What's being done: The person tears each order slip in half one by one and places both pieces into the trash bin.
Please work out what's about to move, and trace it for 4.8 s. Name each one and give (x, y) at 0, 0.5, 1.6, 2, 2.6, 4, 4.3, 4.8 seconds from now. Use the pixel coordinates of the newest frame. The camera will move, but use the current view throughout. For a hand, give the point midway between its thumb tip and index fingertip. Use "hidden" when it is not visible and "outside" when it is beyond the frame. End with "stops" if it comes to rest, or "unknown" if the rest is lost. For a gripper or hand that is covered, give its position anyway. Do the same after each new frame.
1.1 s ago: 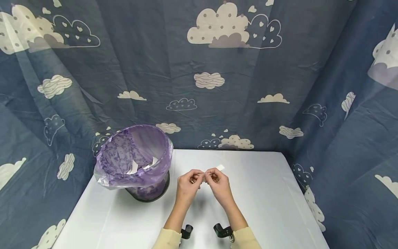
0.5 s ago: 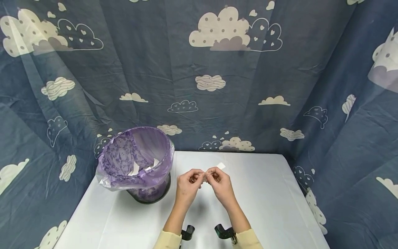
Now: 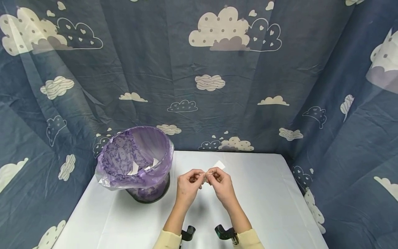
white paper order slip: (215, 168) (215, 168) (216, 168) (218, 169) (219, 170) (225, 167) stops
left hand: (212, 173) (212, 174) (213, 173) (212, 173) (209, 171) (203, 170) stops
right hand: (212, 173) (212, 174) (215, 172) (217, 173) (220, 173) (227, 173) stops

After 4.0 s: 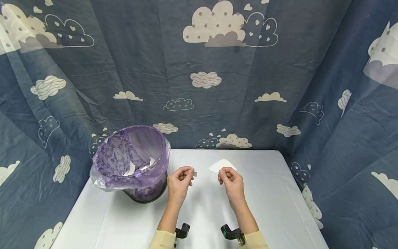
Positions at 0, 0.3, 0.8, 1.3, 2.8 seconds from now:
white paper order slip: (223, 165) (224, 166) (222, 166) (216, 159) (158, 147)
small piece of order slip: (194, 174) (195, 174) (195, 174) (193, 171) (139, 155)
left hand: (200, 169) (200, 169) (201, 169) (198, 166) (147, 151)
right hand: (225, 171) (226, 171) (224, 171) (217, 165) (161, 153)

